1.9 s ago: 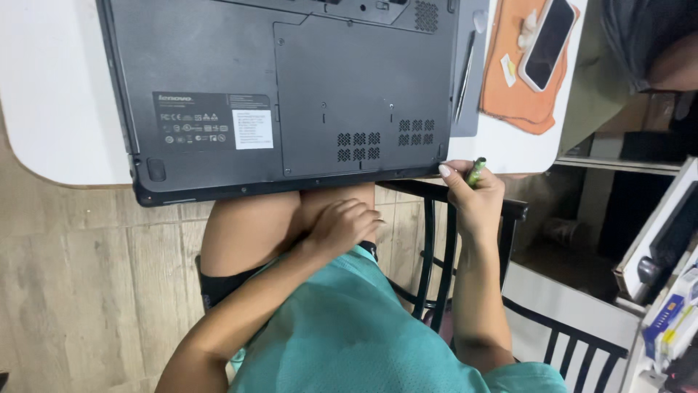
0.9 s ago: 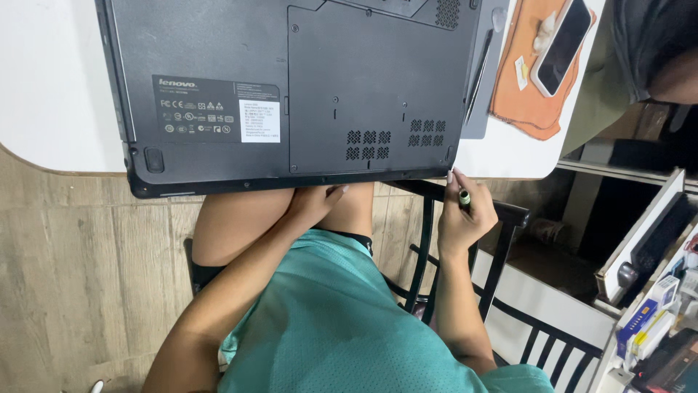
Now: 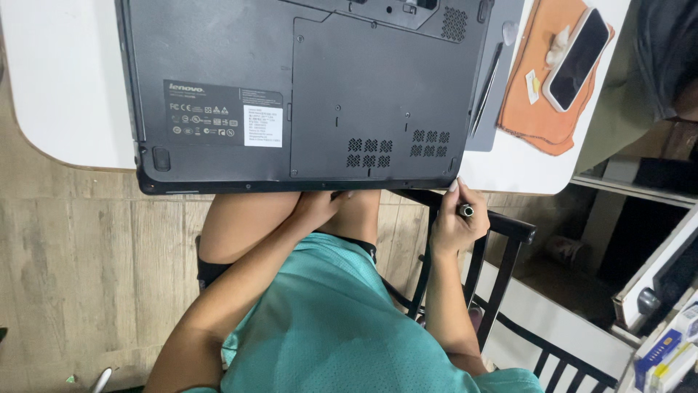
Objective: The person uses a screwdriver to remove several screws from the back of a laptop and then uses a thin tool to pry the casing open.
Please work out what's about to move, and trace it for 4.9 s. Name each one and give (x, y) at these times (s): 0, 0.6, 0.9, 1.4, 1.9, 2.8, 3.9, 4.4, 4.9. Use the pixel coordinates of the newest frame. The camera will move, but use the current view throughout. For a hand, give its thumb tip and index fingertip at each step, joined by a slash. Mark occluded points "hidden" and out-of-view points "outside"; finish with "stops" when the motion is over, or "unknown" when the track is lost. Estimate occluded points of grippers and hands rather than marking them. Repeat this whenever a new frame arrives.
green precision screwdriver: (465, 210) (480, 201) (478, 186) (469, 204) (470, 207) (468, 209) (524, 218) (521, 217) (518, 200)
left hand: (359, 190)/(349, 181) (352, 185)/(345, 181) (356, 185)/(345, 179) (355, 195)/(345, 202) (360, 194)/(352, 205) (356, 195)/(349, 201) (440, 223)/(441, 221) (467, 211)/(468, 199) (471, 189)/(467, 174)
right hand: (458, 183)/(460, 180) (459, 183)/(460, 194) (455, 180)/(456, 183) (466, 189)/(467, 181) (470, 190)/(470, 185) (460, 190)/(466, 185) (519, 194)/(499, 195) (551, 214)/(505, 200) (505, 195)/(498, 186)

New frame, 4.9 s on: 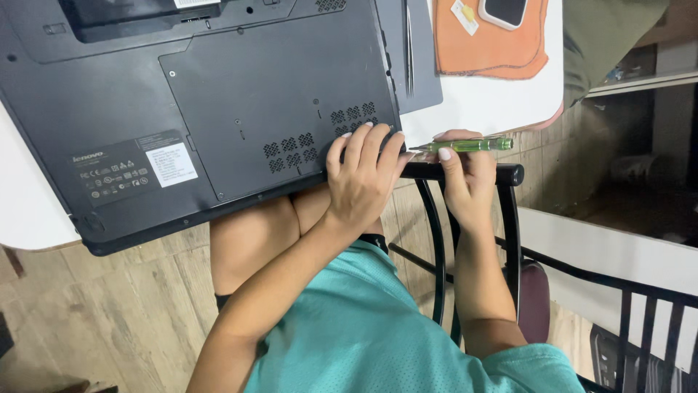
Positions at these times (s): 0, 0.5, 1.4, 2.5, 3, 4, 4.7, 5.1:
green precision screwdriver: (464, 145) (456, 148) (444, 156) (454, 146) (446, 149) (440, 154) (440, 149) (447, 154)
left hand: (410, 150)/(398, 136) (409, 150)/(398, 135) (417, 151)/(410, 145) (405, 153)/(423, 142) (424, 164)/(426, 144) (431, 167)/(428, 146) (434, 157)/(429, 148) (440, 162)/(435, 145)
right hand: (446, 145)/(439, 137) (436, 146)/(432, 141) (428, 160)/(440, 136) (427, 144)/(460, 148) (435, 151)/(460, 141) (431, 157)/(451, 143) (444, 153)/(462, 123) (431, 142)/(455, 143)

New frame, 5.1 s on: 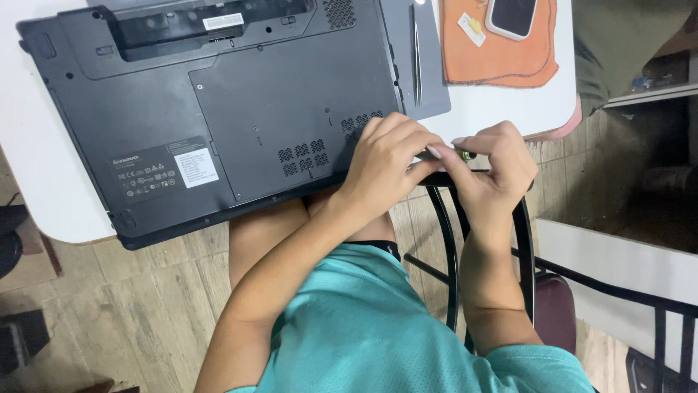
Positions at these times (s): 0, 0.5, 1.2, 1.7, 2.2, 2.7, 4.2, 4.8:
green precision screwdriver: (449, 154) (434, 142) (438, 145) (437, 153) (435, 152) (437, 151) (437, 152) (440, 157)
left hand: (445, 163)/(440, 147) (439, 154)/(434, 141) (434, 153)/(430, 150) (432, 159)/(440, 133) (444, 170)/(439, 143) (440, 162)/(435, 145) (442, 173)/(435, 142) (434, 161)/(426, 157)
right hand: (434, 143)/(457, 143) (440, 140)/(448, 132) (448, 144)/(451, 134) (434, 155)/(453, 143) (437, 156)/(456, 141) (439, 150)/(468, 143) (444, 149)/(459, 138) (435, 158)/(450, 141)

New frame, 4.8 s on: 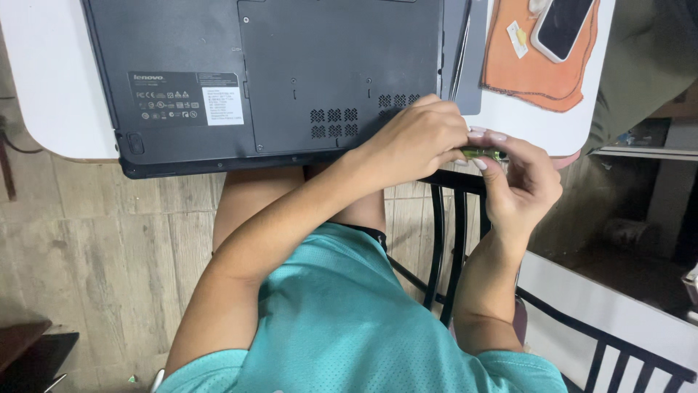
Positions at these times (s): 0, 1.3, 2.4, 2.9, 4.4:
green precision screwdriver: (478, 153) (463, 158) (457, 155) (455, 154) (372, 82)
left hand: (462, 158)/(456, 152) (384, 155)/(396, 187) (375, 161)/(381, 191) (377, 160)/(385, 191) (142, 53)/(144, 42)
right hand: (473, 152)/(492, 139) (491, 171)/(462, 146) (497, 162)/(459, 146) (463, 165)/(461, 148) (350, 86)/(373, 92)

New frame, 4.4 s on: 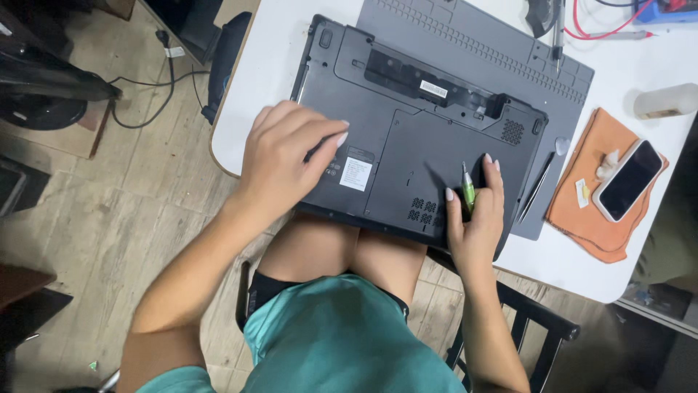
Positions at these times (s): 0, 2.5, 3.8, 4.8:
green precision screwdriver: (469, 193) (478, 191) (353, 190) (315, 187)
right hand: (450, 190)/(466, 200) (471, 190)/(474, 198) (347, 200)/(349, 183) (313, 201)/(310, 177)

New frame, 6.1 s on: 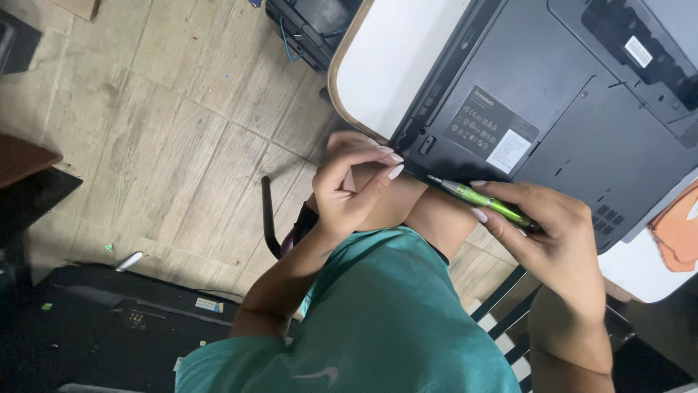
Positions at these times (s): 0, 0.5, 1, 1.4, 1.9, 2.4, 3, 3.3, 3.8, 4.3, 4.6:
green precision screwdriver: (482, 201) (474, 200) (456, 195) (451, 193) (454, 194) (453, 191) (435, 185) (433, 186) (412, 185) hidden hidden
left hand: (396, 166)/(390, 156) (398, 164)/(393, 158) (398, 164)/(396, 162) (397, 163)/(399, 163) (397, 160)/(398, 161) (394, 159)/(396, 162) (417, 171)/(410, 162) (409, 183)/(415, 162) (414, 192)/(424, 175) (415, 182)/(417, 184) (413, 180)/(400, 184)
right hand: (478, 216)/(478, 191) (470, 215)/(471, 189) (452, 207)/(451, 183) (450, 206)/(451, 182) (452, 207)/(456, 195) (450, 207)/(459, 186) (426, 203)/(436, 170) (417, 209)/(487, 206) (425, 200)/(477, 210) (471, 191)/(463, 210) (470, 185)/(444, 175)

